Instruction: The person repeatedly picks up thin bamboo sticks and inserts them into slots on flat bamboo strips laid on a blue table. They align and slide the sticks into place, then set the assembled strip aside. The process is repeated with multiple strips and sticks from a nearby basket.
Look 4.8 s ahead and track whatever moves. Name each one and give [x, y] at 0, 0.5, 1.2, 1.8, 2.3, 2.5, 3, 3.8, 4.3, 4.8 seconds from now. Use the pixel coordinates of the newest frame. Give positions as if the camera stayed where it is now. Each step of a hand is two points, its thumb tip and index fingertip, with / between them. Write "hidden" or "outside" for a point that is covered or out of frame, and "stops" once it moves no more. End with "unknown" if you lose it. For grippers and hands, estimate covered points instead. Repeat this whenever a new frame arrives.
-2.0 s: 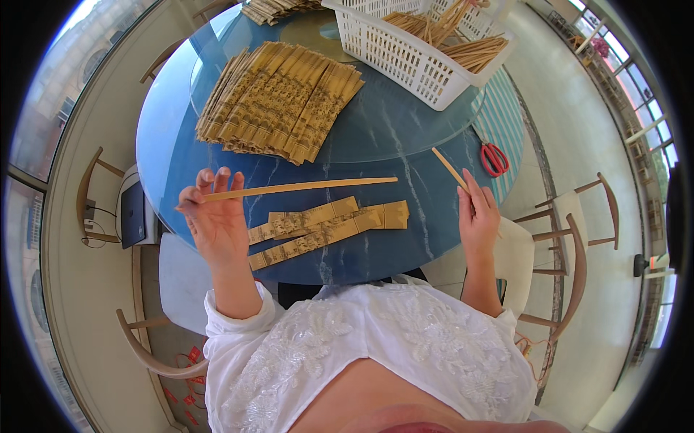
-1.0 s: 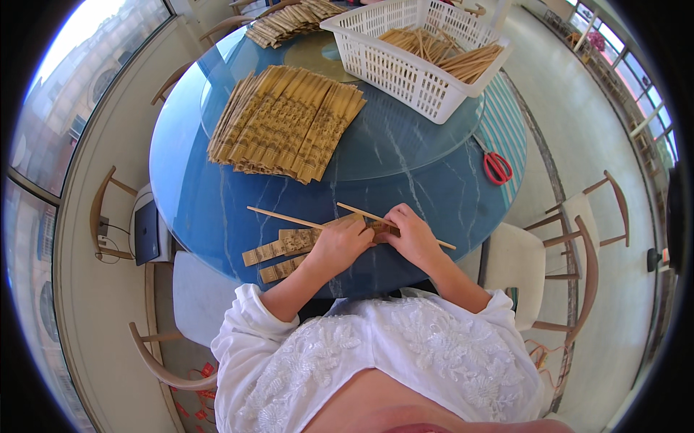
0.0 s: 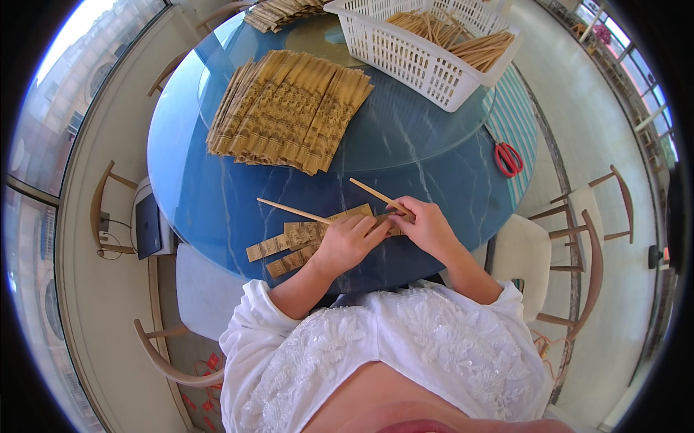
bamboo chopstick: [399, 208] [406, 202] [401, 208] [405, 208] [408, 204] [442, 212] [455, 217] [454, 205] [448, 210] [431, 214]
printed brown paper chopstick sleeve: [330, 246] [345, 245] [348, 245] [335, 244] [336, 246] [335, 245] [336, 246] [336, 244] [335, 228] [327, 219]
left hand: [384, 237]/[385, 225] [382, 233]/[385, 220] [384, 237]/[387, 224] [382, 233]/[385, 227] [380, 231]/[383, 225] [378, 228]/[381, 222] [381, 230]/[382, 223] [383, 230]/[382, 224] [369, 217]/[375, 209] [354, 211]/[355, 207]
right hand: [392, 218]/[393, 209] [402, 217]/[394, 203] [398, 224]/[390, 210] [400, 224]/[392, 211] [410, 213]/[405, 197] [441, 216]/[436, 202] [441, 224]/[435, 212] [433, 220]/[422, 210] [419, 223]/[414, 210] [473, 218]/[473, 204]

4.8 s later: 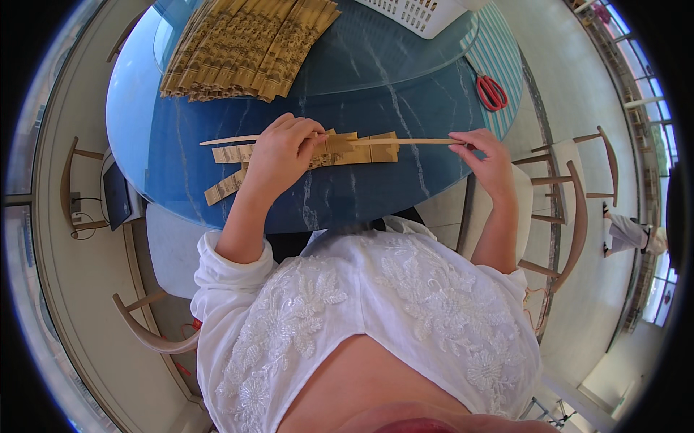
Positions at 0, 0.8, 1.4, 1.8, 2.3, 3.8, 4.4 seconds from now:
bamboo chopstick: [406, 141] [384, 153] hidden hidden hidden hidden hidden
bamboo chopstick: [271, 137] [280, 141] [278, 141] [269, 134] [295, 125] [465, 112] [406, 110]
printed brown paper chopstick sleeve: [287, 148] [303, 155] [299, 159] [299, 157] [311, 178] [290, 131] [289, 131]
left hand: [318, 137]/[319, 133] [337, 144]/[340, 142] [342, 148]/[346, 140] [350, 162]/[358, 140] [372, 192]/[384, 183] [350, 137]/[352, 102] [348, 135]/[348, 101]
right hand: [454, 148]/[454, 132] [406, 147]/[389, 141] [381, 147]/[368, 143] [383, 143]/[370, 141] [370, 133]/[343, 125] [485, 110]/[478, 105] [427, 102]/[425, 84]

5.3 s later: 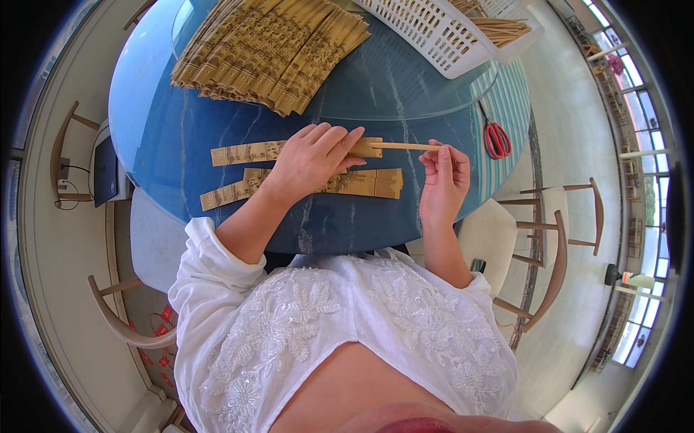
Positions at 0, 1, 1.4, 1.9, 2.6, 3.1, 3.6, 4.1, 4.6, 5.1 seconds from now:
printed brown paper chopstick sleeve: [296, 149] [357, 136] [419, 129] [415, 131] [414, 134] [408, 134] [343, 49] [197, 26] [201, 31] [203, 34]
left hand: [355, 162]/[362, 129] [346, 154]/[344, 116] [329, 129]/[330, 126] [323, 122]/[331, 124] [333, 132]/[340, 132] [331, 128]/[336, 128] [265, 89]/[272, 86] [161, 76]/[167, 74] [167, 69]/[173, 71] [172, 76]/[172, 83]
right hand: [445, 151]/[443, 146] [440, 139]/[445, 131] [497, 147]/[502, 139] [498, 146]/[502, 136] [494, 144]/[497, 134] [489, 146]/[492, 138] [469, 145]/[478, 132] [452, 145]/[452, 133] [451, 146]/[450, 135] [462, 133]/[460, 119]

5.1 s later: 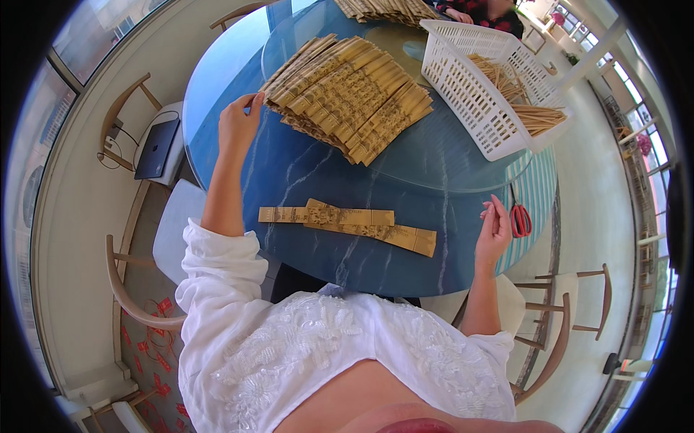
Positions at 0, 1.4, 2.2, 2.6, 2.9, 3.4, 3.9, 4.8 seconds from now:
bamboo chopstick: hidden hidden hidden hidden [530, 105] [452, 174] [415, 209] [483, 242]
bamboo chopstick: hidden hidden hidden hidden [527, 109] [437, 163] [315, 203] [362, 208]
left hand: [261, 93]/[257, 99] [248, 129]/[250, 119] [249, 126]/[254, 115] [250, 123]/[254, 114] [257, 119]/[262, 111] [363, 170]/[375, 155] [292, 186]/[316, 177] [383, 223]/[383, 216]
right hand: [491, 208]/[491, 196] [471, 88]/[469, 88] [473, 89]/[472, 94] [493, 90]/[493, 93] [543, 121]/[544, 124] [476, 241]/[464, 225] [448, 263]/[439, 244] [529, 253]/[517, 245]

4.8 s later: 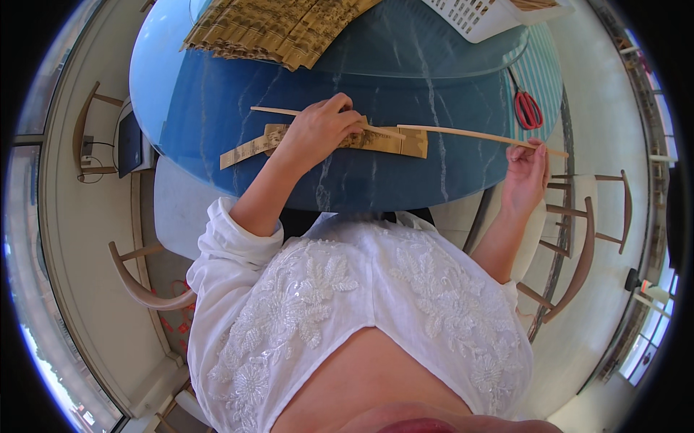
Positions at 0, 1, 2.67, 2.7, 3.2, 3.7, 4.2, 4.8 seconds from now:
printed brown paper chopstick sleeve: [293, 137] [296, 141] [316, 150] [316, 149] [312, 144] [313, 144] stops
bamboo chopstick: [486, 136] [485, 129] [426, 142] [426, 142] [417, 133] hidden hidden hidden
bamboo chopstick: [329, 119] [343, 121] [337, 129] [337, 129] [337, 127] [345, 125] stops
right hand: [545, 149]/[529, 138] [544, 144]/[530, 133] [449, 139]/[435, 135] [448, 138]/[434, 135] [471, 132]/[470, 118] [397, 150]/[406, 120] [401, 153]/[404, 134] [403, 162]/[408, 141]

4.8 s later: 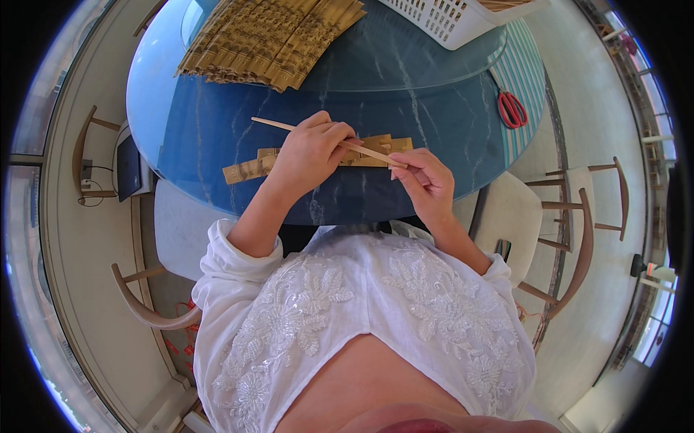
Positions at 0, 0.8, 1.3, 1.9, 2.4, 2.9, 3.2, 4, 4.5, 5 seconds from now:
printed brown paper chopstick sleeve: [307, 157] [304, 147] [306, 148] [312, 149] [310, 148] [321, 148] [334, 141] [332, 139] [336, 142] [333, 133]
bamboo chopstick: [331, 140] [462, 138] [464, 139] [453, 136] [402, 135] [414, 130] [434, 126] [440, 123] [430, 128] hidden
left hand: [348, 144]/[348, 141] [351, 132]/[344, 130] [352, 136]/[347, 132] [355, 137]/[349, 134] [356, 133]/[350, 132] [356, 144]/[351, 132] [358, 151]/[359, 124] [359, 147]/[360, 120] [361, 153]/[363, 126] [353, 143]/[354, 113]
right hand: [390, 171]/[392, 151] [547, 147]/[537, 143] [550, 145]/[542, 143] [522, 131]/[514, 133] [427, 126]/[421, 125] [444, 125]/[431, 120] [468, 123]/[452, 118] [472, 123]/[468, 121] [443, 126]/[440, 127] [417, 125]/[418, 111]

